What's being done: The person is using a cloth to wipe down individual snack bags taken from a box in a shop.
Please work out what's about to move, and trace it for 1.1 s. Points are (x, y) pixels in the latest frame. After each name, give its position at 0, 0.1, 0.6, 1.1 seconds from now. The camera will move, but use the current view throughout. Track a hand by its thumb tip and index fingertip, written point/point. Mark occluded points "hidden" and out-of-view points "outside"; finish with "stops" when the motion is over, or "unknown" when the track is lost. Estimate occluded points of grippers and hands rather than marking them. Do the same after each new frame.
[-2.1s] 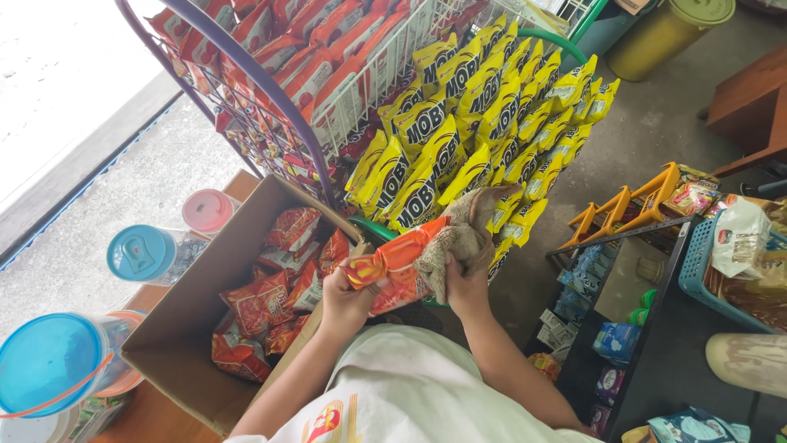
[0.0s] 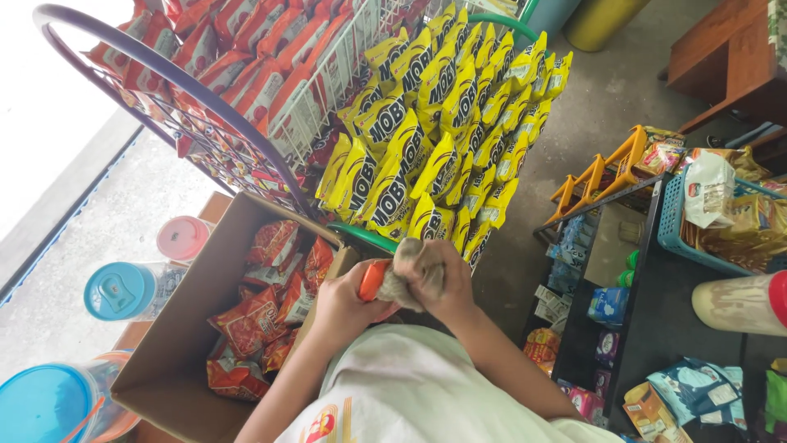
orange-red snack bag: (374, 281) (378, 292) (414, 305) (393, 275)
gray-beige cloth: (411, 272) (418, 270) (454, 253) (500, 241)
left hand: (393, 308)/(383, 268) (395, 313)/(384, 274) (411, 317)/(413, 290) (393, 292)/(378, 261)
right hand: (405, 269)/(425, 245) (410, 273)/(434, 244) (460, 243)/(456, 232) (504, 235)/(502, 218)

